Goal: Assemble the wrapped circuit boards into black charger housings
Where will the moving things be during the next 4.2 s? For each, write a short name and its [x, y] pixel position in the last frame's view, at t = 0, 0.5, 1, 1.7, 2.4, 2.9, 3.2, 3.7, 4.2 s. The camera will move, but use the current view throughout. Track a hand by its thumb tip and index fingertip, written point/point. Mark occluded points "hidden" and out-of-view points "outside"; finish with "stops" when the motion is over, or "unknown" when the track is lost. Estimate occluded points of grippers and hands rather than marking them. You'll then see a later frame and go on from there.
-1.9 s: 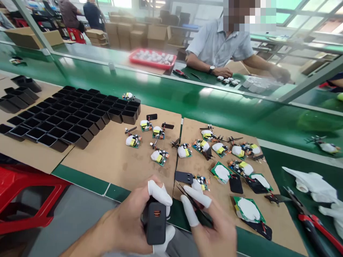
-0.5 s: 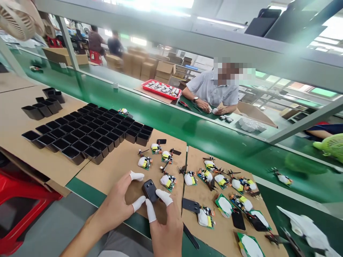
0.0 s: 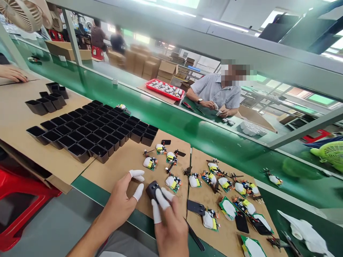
black charger with orange USB port: [154, 191] [170, 196] [168, 197] [169, 194] [164, 193] [159, 200] [163, 206] [170, 212] [169, 212]
left hand: [139, 185]/[142, 176] [138, 182]/[141, 176] [140, 190]/[141, 179] [170, 206]/[161, 178] [170, 206]/[160, 178] [160, 221]/[151, 186] [165, 231]/[158, 191] [168, 233]/[164, 196] [168, 229]/[165, 199]
right hand: [160, 206]/[156, 190] [176, 205]/[171, 198] [174, 205]/[168, 198] unknown

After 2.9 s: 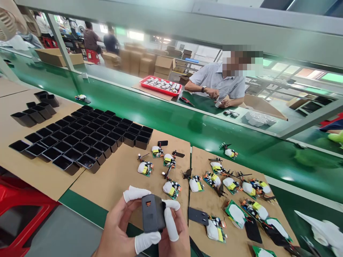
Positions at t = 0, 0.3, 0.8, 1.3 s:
black charger with orange USB port: [153, 213] [155, 221] [165, 227] [163, 228]
left hand: [153, 238]/[143, 197] [156, 254]/[148, 204] [164, 251]/[159, 207] [163, 248]/[158, 212]
right hand: [165, 207]/[165, 200] [168, 206]/[163, 194] [175, 217]/[164, 199] [172, 213]/[164, 199]

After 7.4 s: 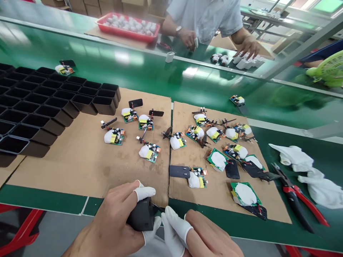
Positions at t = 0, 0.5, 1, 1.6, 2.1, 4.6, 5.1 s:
black charger with orange USB port: [141, 215] [139, 216] [144, 215] [132, 218] [113, 181] hidden [151, 62]
black tweezers: hidden [174, 192] [188, 208] [188, 208] [188, 208] hidden hidden
empty black charger housing: [105, 105] [105, 105] [105, 105] [105, 105] [105, 105] [105, 105] [110, 116]
wrapped circuit board with black cover: [237, 101] [237, 101] [237, 101] [237, 101] [237, 101] [145, 59] hidden
left hand: [139, 209]/[154, 193] [153, 233]/[142, 190] [167, 245]/[156, 193] [142, 204]/[136, 194] [99, 188]/[97, 168] unknown

